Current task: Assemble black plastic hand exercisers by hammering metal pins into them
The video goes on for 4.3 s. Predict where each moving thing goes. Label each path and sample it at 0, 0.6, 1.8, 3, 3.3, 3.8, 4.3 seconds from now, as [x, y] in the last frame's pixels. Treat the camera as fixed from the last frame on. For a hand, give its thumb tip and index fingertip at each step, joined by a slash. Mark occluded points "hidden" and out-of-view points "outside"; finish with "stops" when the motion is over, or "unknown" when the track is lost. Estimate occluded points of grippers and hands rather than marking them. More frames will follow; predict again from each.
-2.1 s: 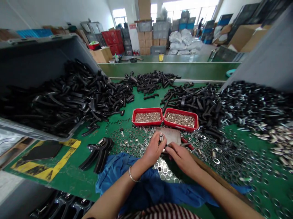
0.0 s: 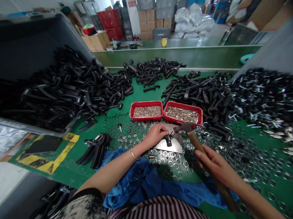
wooden-handled hammer: [206, 160] [203, 154] [198, 157] stops
black exerciser handle with spring: [167, 139] [167, 139] [182, 155] [170, 161] [181, 157] [178, 151] [176, 148]
curved black exerciser handle: [151, 88] [151, 88] [151, 88] [152, 87] [164, 106] [167, 140] [168, 136]
left hand: [168, 132]/[167, 133] [172, 147]/[168, 127] [165, 99]/[168, 102] [158, 91]/[159, 85] [171, 98]/[169, 99] [172, 129]/[174, 136] [170, 137]/[169, 136]
right hand: [195, 152]/[196, 156] [191, 149]/[190, 148] [187, 148]/[186, 143] [172, 149]/[167, 149] [181, 145]/[176, 146] [179, 134]/[180, 138] [176, 138]/[175, 140]

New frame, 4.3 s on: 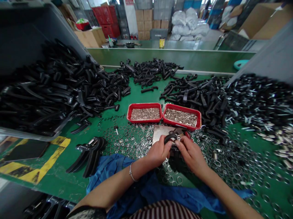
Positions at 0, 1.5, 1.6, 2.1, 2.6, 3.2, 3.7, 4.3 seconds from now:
black exerciser handle with spring: [176, 152] [166, 148] [166, 148] [166, 148] [166, 148] [166, 148] [165, 148] [168, 146]
curved black exerciser handle: [168, 140] [158, 141] [158, 141] [158, 141] [159, 141] [162, 136] [166, 135] [162, 137]
left hand: [171, 142]/[169, 140] [173, 113]/[172, 114] [174, 112]/[173, 113] [174, 117]/[175, 116] [158, 133]/[160, 134] [165, 139]/[164, 140] [165, 141]/[164, 142] [168, 149]/[161, 131]
right hand: [177, 143]/[176, 145] [180, 115]/[180, 116] [181, 114]/[180, 115] [177, 134]/[177, 136] [173, 133]/[174, 134] [185, 146]/[188, 142] [188, 145]/[187, 136] [186, 149]/[181, 138]

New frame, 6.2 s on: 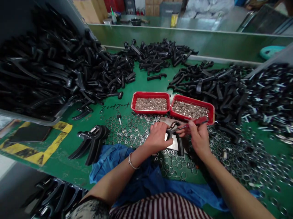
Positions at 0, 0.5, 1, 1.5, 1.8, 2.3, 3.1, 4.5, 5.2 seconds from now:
black exerciser handle with spring: [169, 134] [168, 134] [169, 134] [169, 134] [169, 134] [169, 134] [168, 137] [167, 139] [165, 143]
red-handled screwdriver: [193, 124] [189, 125] [180, 120] [191, 123] [185, 126] [212, 127] hidden [206, 139] [206, 139]
left hand: [171, 138]/[169, 130] [171, 139]/[169, 129] [172, 139]/[169, 130] [172, 139]/[169, 129] [172, 139]/[169, 129] [172, 140]/[169, 131] [146, 103]/[145, 102] [167, 131]/[166, 132] [174, 132]/[171, 132]
right hand: [189, 122]/[190, 122] [185, 124]/[186, 124] [180, 116]/[178, 119] [187, 122]/[189, 122] [179, 125]/[182, 123] [206, 129]/[205, 128] [158, 104]/[159, 105] [175, 134]/[175, 134] [184, 138]/[180, 134]

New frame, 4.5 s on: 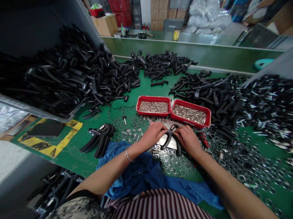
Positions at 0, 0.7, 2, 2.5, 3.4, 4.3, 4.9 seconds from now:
wooden-handled hammer: [211, 180] [211, 180] [220, 190] [219, 190] [210, 158] [208, 161] [209, 159]
left hand: [168, 131]/[167, 131] [174, 132]/[172, 132] [170, 160]/[169, 159] [177, 154]/[174, 153] [165, 131]/[165, 130] [175, 122]/[176, 123] [177, 126]/[175, 124]
right hand: [175, 134]/[175, 134] [183, 138]/[180, 134] [208, 174]/[209, 167] [206, 174]/[208, 169] [195, 145]/[192, 140] [199, 146]/[196, 143] [199, 144]/[196, 141]

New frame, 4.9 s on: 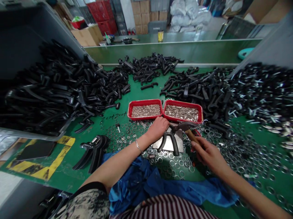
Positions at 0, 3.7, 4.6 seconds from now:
wooden-handled hammer: [206, 155] [195, 181] [195, 181]
black exerciser handle with spring: [163, 139] [86, 155] [86, 155]
curved black exerciser handle: [174, 141] [96, 156] [96, 156]
black slotted exerciser handle: hidden [134, 139] [162, 133]
left hand: [170, 127]/[168, 125] [131, 139]/[136, 135] [172, 133]/[171, 132]
right hand: [192, 143]/[190, 139] [246, 131]/[248, 131] [179, 132]/[180, 133]

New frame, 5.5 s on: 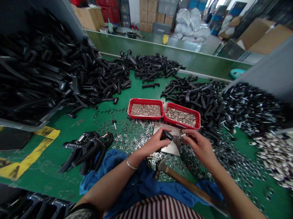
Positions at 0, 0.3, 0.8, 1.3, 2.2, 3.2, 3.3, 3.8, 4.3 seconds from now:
black slotted exerciser handle: [167, 136] [167, 136] [172, 152] [164, 153] [166, 139] [162, 141] [162, 140] [167, 144] [168, 142]
metal coil spring: [182, 134] [177, 138] [175, 139] [171, 136] [163, 129] [158, 126] [158, 125] [164, 128] [167, 131]
black-knobbed adjustment screw: hidden hidden hidden hidden hidden hidden [230, 132] [177, 142] [172, 143]
left hand: [171, 143]/[172, 132] [169, 140]/[168, 130] [179, 145]/[180, 147] [169, 134]/[173, 138] [167, 131]/[168, 131] [164, 128]/[165, 131] [163, 127]/[164, 130] [170, 133]/[170, 136] [171, 136]/[170, 137]
right hand: [184, 137]/[183, 132] [182, 138]/[183, 135] [175, 133]/[174, 131] [143, 132]/[142, 134] [170, 140]/[170, 139] unknown

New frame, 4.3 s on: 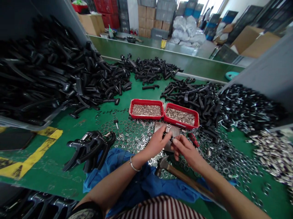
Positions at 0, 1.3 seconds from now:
right hand: [175, 140]/[175, 145] [173, 146]/[172, 148]

